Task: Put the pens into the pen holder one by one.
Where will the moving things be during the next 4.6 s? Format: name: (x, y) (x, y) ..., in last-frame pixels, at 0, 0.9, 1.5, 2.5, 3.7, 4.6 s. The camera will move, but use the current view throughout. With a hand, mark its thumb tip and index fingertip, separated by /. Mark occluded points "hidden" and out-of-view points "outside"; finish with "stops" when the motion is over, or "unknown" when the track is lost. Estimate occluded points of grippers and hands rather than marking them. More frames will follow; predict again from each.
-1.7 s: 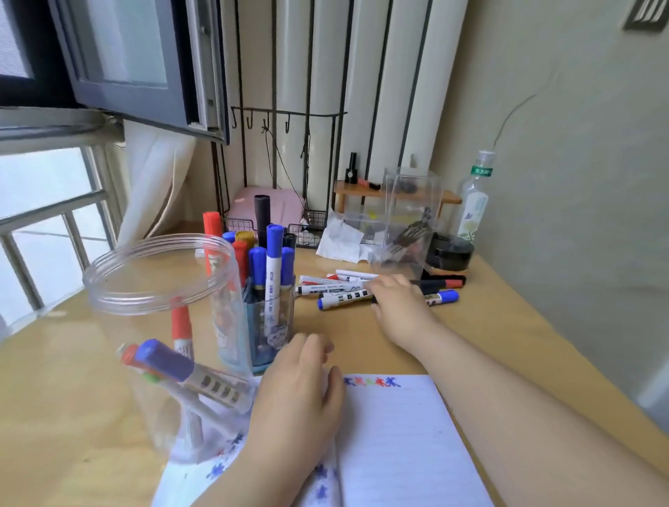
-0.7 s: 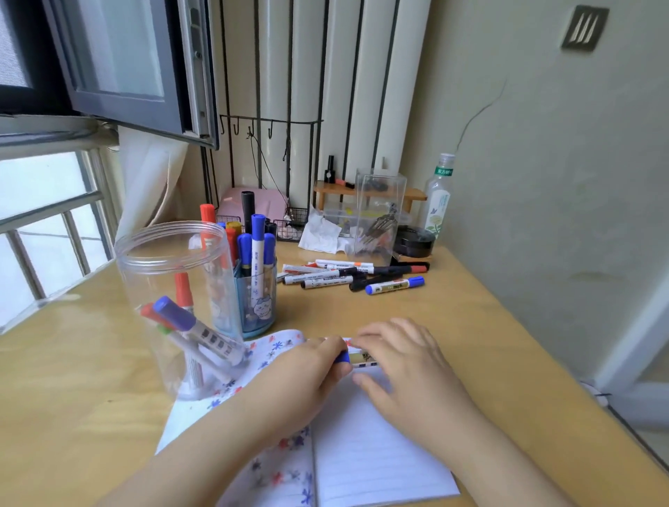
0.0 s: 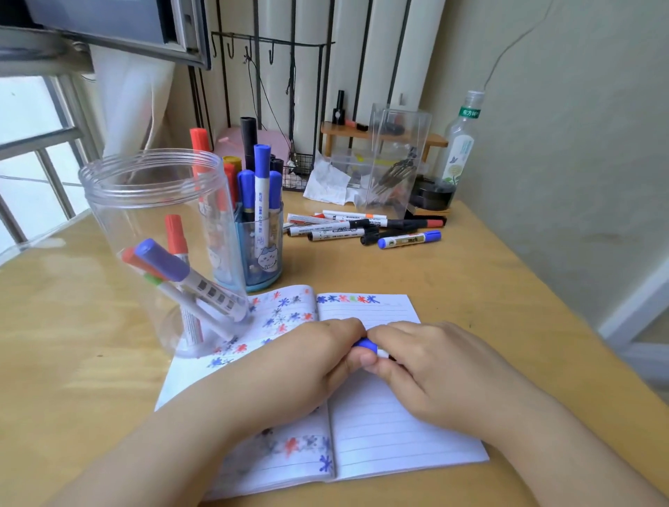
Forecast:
white marker with blue cap: (383, 352) (463, 343) (433, 269) (433, 274) (448, 259) (391, 279)
left hand: (378, 351)/(357, 358) (360, 329)/(349, 327) (365, 350)/(361, 343) (361, 351)/(363, 338) (361, 326)/(361, 315) (342, 298)/(344, 301)
right hand: (367, 356)/(380, 361) (439, 310)/(426, 323) (390, 265)/(397, 265) (395, 285)/(417, 287) (390, 257)/(413, 265) (361, 264)/(387, 278)

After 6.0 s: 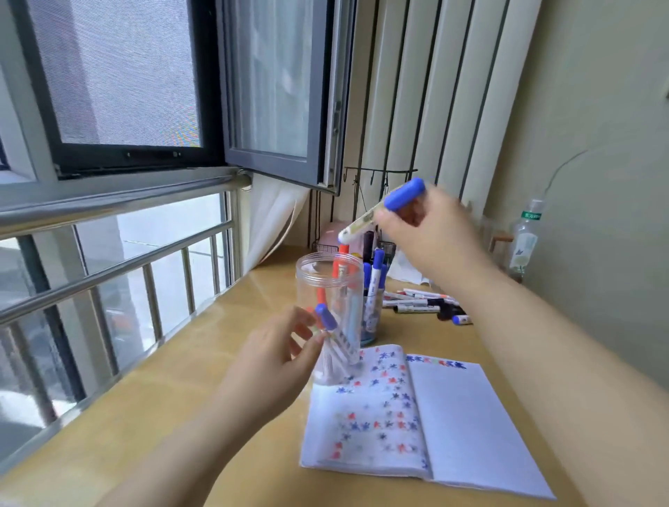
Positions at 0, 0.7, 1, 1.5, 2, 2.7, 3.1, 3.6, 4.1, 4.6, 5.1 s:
white marker with blue cap: (380, 211) (342, 325) stops
white and gold marker with blue cap: (464, 319) (464, 319) (464, 319) (476, 316) (471, 308) (462, 372) (455, 389) (471, 392) (489, 399) (504, 425) (530, 393)
left hand: (326, 333)/(325, 328) (366, 354)/(372, 349) (435, 341)/(439, 336) (433, 352)/(435, 345) (429, 356)/(431, 346) (448, 372)/(433, 377) (443, 392)/(433, 395) (456, 395)/(437, 400) (466, 402)/(448, 406) (477, 413)/(446, 416) (443, 377)/(438, 374)
right hand: (377, 210)/(384, 212) (374, 267)/(373, 264) (453, 321)/(451, 318) (491, 322)/(476, 307) (472, 314)/(468, 309) (452, 386)/(447, 371) (443, 400)/(443, 401) (450, 400)/(439, 399) (459, 405)/(452, 422) (474, 416)/(479, 448) (500, 371)/(497, 353)

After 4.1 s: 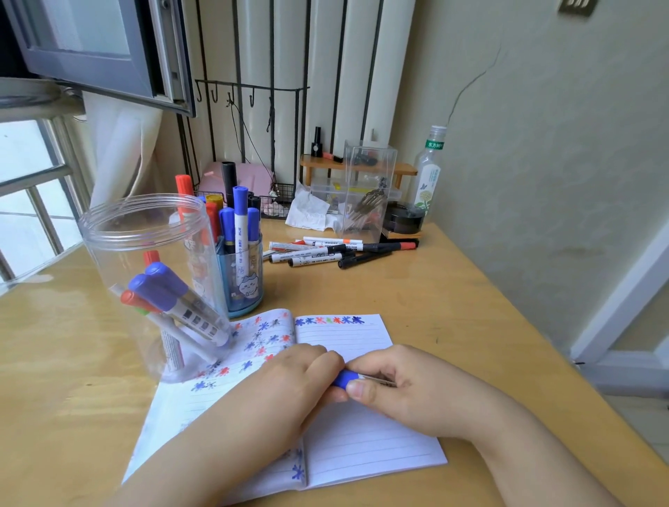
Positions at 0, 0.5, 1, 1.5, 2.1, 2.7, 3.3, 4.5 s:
white and gold marker with blue cap: (369, 382) (367, 425) (415, 355) (407, 288) (408, 299) (410, 300) (413, 299) (382, 300)
left hand: (349, 379)/(330, 385) (348, 413)/(316, 412) (324, 349)/(319, 345) (367, 346)/(361, 341) (368, 356)/(362, 351) (369, 355)/(365, 351) (364, 354)/(368, 343) (348, 311)/(345, 326)
right hand: (340, 384)/(333, 406) (348, 410)/(353, 457) (391, 330)/(389, 307) (374, 292)/(381, 293) (374, 298)/(392, 307) (375, 303)/(391, 309) (379, 305)/(395, 308) (371, 281)/(374, 297)

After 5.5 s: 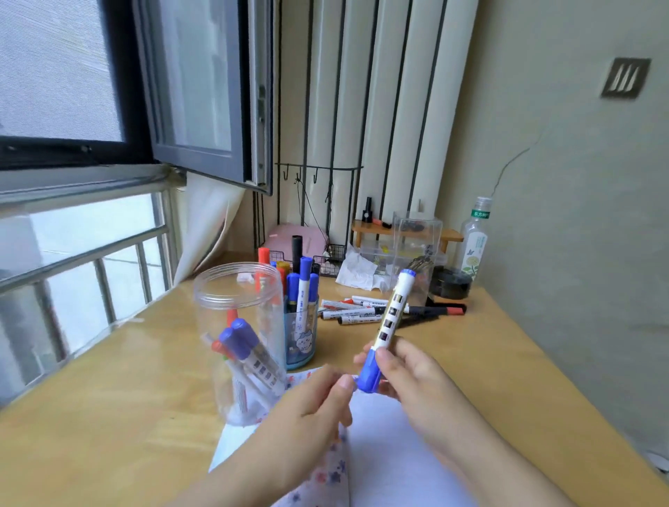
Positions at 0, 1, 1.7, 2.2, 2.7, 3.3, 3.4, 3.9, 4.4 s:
white and gold marker with blue cap: (388, 328) (261, 353) stops
all-black marker: (415, 320) (415, 320) (415, 320) (397, 325) (397, 369) (397, 426) (420, 412) (453, 349) (462, 366)
left hand: (353, 370)/(358, 397) (237, 397)/(240, 396) (365, 364)/(365, 359) (357, 365)/(359, 358) (391, 370)/(385, 363) (366, 408)/(364, 410) (359, 397)/(354, 402) (369, 431)/(366, 431) (380, 432)/(379, 435)
right hand: (374, 350)/(359, 355) (271, 261)/(269, 265) (407, 345)/(405, 332) (398, 323)/(391, 315) (385, 374)/(381, 361) (388, 422)/(385, 423) (407, 405)/(394, 410) (429, 368)/(415, 353) (425, 365)/(437, 379)

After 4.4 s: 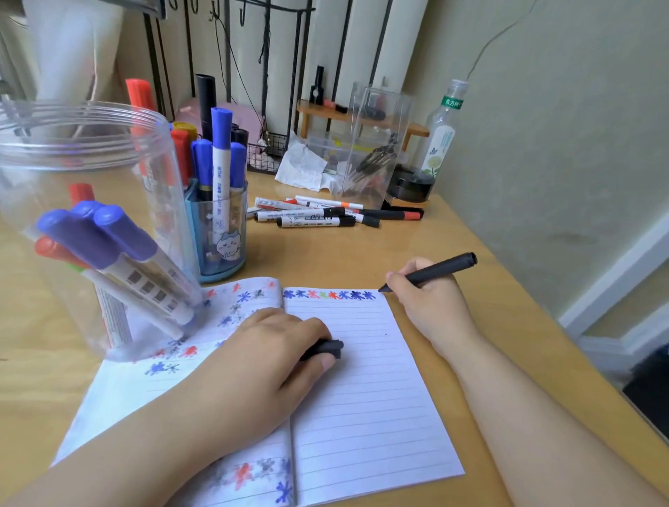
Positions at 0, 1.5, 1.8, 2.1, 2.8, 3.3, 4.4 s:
all-black marker: (431, 272) (404, 275) (375, 288) (380, 291) (364, 248) outside hidden
left hand: (337, 356)/(332, 356) (318, 319)/(311, 337) (327, 318)/(307, 339) (327, 333)/(317, 350) (330, 285)/(319, 325) unknown
right hand: (388, 272)/(400, 288) (366, 272)/(386, 289) (342, 284)/(365, 299) (351, 285)/(375, 308) (326, 277)/(315, 278) outside outside

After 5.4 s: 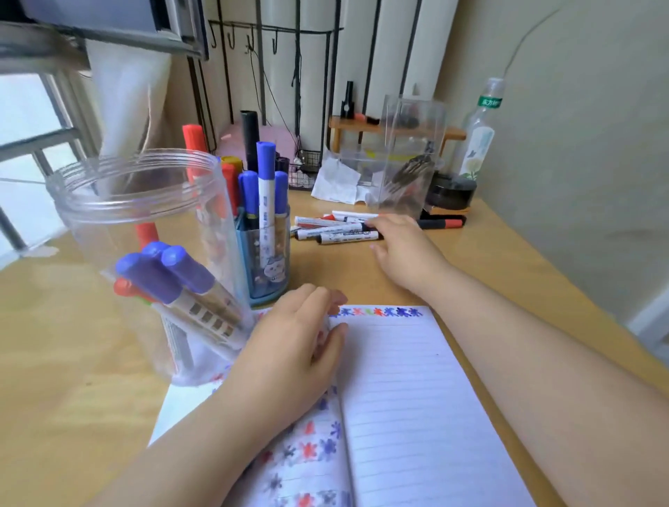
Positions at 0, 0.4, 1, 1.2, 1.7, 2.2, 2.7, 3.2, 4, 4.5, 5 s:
white marker with black cap: (337, 230) (342, 232) (421, 284) (393, 325) (397, 355) (396, 363) (439, 384) (507, 370) (483, 279) stops
left hand: (343, 323)/(345, 305) (334, 318)/(342, 302) (348, 314)/(348, 291) (355, 320)/(358, 285) (369, 350)/(353, 350) (386, 363)/(374, 371) (420, 394)/(398, 409) (399, 359)/(376, 366) (407, 387)/(396, 375) (404, 389)/(391, 373) (404, 393)/(395, 373)
right hand: (372, 238)/(366, 214) (356, 230)/(354, 217) (409, 273)/(394, 259) (380, 332)/(370, 312) (371, 353)/(361, 355) (368, 359)/(362, 334) (397, 391)/(423, 412) (463, 323)/(441, 327) (428, 283)/(451, 297) (438, 293)/(463, 299) (435, 289)/(462, 299)

